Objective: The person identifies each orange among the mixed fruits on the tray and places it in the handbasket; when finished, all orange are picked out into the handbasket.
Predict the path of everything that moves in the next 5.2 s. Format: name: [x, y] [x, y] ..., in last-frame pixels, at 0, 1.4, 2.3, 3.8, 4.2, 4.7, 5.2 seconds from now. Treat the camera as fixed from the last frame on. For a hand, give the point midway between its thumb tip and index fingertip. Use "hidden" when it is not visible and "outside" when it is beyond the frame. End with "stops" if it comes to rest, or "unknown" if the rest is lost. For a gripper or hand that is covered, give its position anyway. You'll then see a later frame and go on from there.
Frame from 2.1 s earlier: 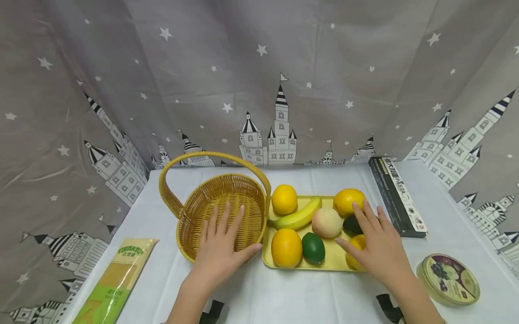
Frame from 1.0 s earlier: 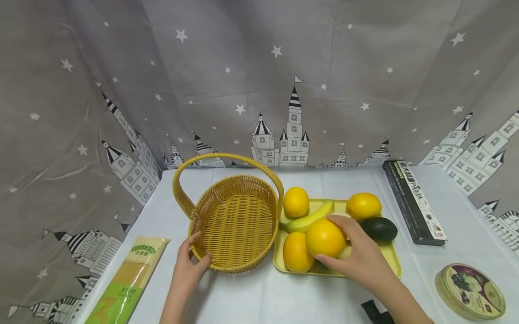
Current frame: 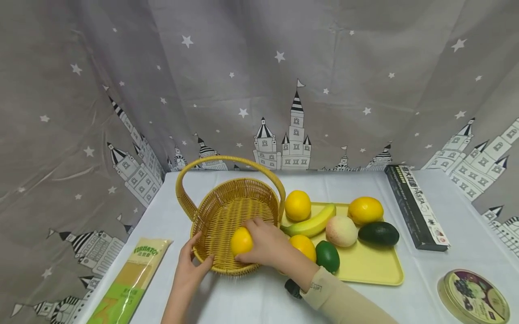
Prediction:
orange: [245, 242] [252, 250] stops
orange: [366, 212] [366, 212] [364, 210] [292, 213] [230, 229] [217, 231] [212, 234]
right hand: [230, 240] [316, 184] [351, 199] [277, 211] [214, 225] [202, 227] [198, 231]

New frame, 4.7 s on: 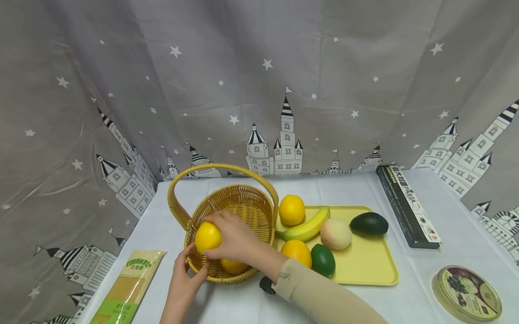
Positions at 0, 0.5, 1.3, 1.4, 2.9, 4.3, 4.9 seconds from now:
orange: [210, 238] [206, 241] [212, 250] stops
orange: [296, 257] [296, 257] [296, 257] [296, 257] [294, 260] [238, 221] [236, 221]
right hand: [195, 235] [192, 239] [200, 233] [204, 229] [277, 260] [222, 216] [223, 216]

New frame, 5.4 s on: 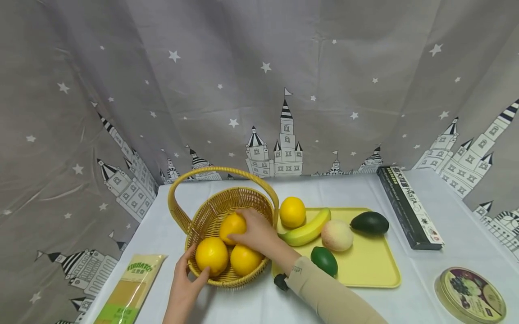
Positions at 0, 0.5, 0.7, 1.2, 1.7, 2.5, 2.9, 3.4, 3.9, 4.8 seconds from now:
orange: [292, 212] [292, 212] [292, 212] [292, 212] [292, 212] [291, 212] [292, 210] [293, 204] [293, 218] [224, 225]
right hand: [223, 221] [221, 220] [225, 219] [269, 194] [286, 189] [277, 208] [279, 207] [280, 201] [278, 216] [211, 221]

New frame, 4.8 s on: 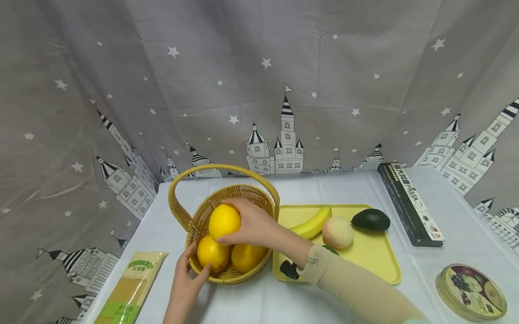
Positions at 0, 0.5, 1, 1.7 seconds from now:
orange: [225, 223] [213, 216] [214, 215] [229, 206]
right hand: [211, 219] [199, 212] stops

